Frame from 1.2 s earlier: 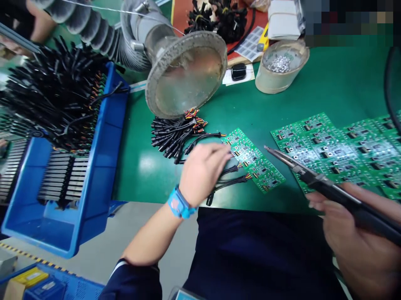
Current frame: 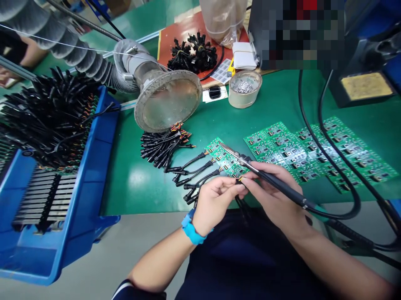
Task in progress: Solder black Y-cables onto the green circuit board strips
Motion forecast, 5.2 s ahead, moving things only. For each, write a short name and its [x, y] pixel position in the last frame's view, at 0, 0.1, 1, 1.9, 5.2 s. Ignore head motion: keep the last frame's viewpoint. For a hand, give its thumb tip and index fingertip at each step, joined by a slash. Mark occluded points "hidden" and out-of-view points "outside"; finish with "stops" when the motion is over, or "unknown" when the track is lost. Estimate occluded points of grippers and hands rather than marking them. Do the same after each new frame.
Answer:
soldering iron: [276, 182] [276, 182] [308, 211] [304, 230] [305, 221]
black Y-cable: [238, 198] [238, 198] [224, 197] [231, 203] [234, 201]
left hand: [246, 185]/[243, 187] [245, 186]/[243, 185] [237, 194]/[233, 186] [238, 196]/[235, 192] [238, 197]/[235, 196]
right hand: [246, 183]/[253, 164] [246, 183]/[253, 163] [288, 210]/[292, 198] [285, 221]/[290, 225] [283, 213]/[290, 222]

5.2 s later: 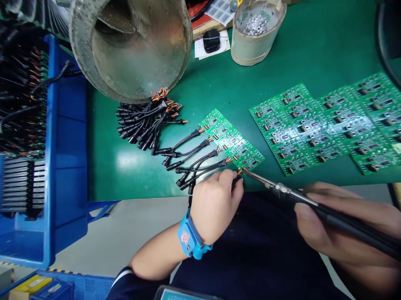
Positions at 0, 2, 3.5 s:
soldering iron: [329, 215] [322, 211] [316, 202]
left hand: [238, 181]/[234, 180] [240, 179]/[238, 172] [241, 177]/[237, 174]
right hand: [296, 203]/[306, 215] [287, 199]/[302, 209] [286, 191]/[296, 198]

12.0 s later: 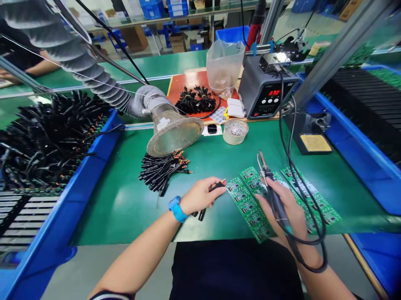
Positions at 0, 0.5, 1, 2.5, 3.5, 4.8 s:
soldering iron: [276, 203] [255, 191] [258, 194] [283, 205] [274, 214] [274, 211]
black Y-cable: [210, 192] [218, 199] [223, 200] [209, 186] [214, 194] [215, 194]
left hand: [229, 189]/[227, 189] [234, 194]/[232, 189] [233, 191]/[227, 184] [222, 188]/[220, 183] [223, 193]/[224, 188] [222, 194]/[225, 188]
right hand: [257, 195]/[265, 178] [234, 187]/[238, 172] [238, 187]/[246, 176] [263, 204]/[268, 191] [252, 210]/[255, 203] [252, 205]/[259, 200]

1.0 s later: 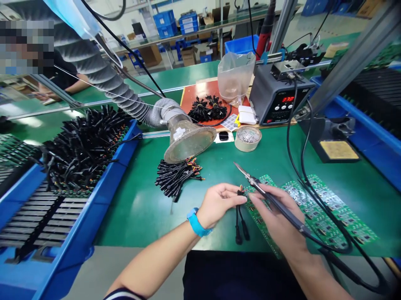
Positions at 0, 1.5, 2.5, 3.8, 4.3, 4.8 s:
soldering iron: [276, 204] [305, 218] [295, 227] [295, 224] stops
black Y-cable: [238, 208] [222, 193] [228, 202] stops
left hand: [248, 199]/[242, 192] [236, 196]/[233, 190] [236, 201]/[237, 196] stops
right hand: [254, 195]/[261, 185] [282, 215]/[286, 201] [270, 220]/[272, 214] [270, 216]/[276, 210] stops

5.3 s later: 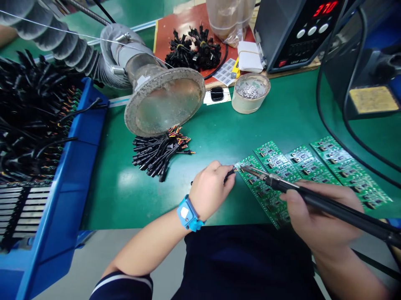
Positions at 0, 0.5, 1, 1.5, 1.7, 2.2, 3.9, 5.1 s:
soldering iron: [313, 199] [313, 200] [310, 217] [312, 222] [312, 223] [306, 218] [301, 215] [299, 221]
black Y-cable: [226, 178] [225, 176] [224, 177] [221, 186] [215, 185] [220, 177] [222, 180] [220, 181]
right hand: [282, 191]/[295, 186] [281, 192]/[297, 185] [289, 210]/[301, 199] [286, 213]/[307, 205] [285, 213]/[306, 202] [283, 212]/[296, 200] [281, 212]/[293, 203] [274, 215]/[283, 206]

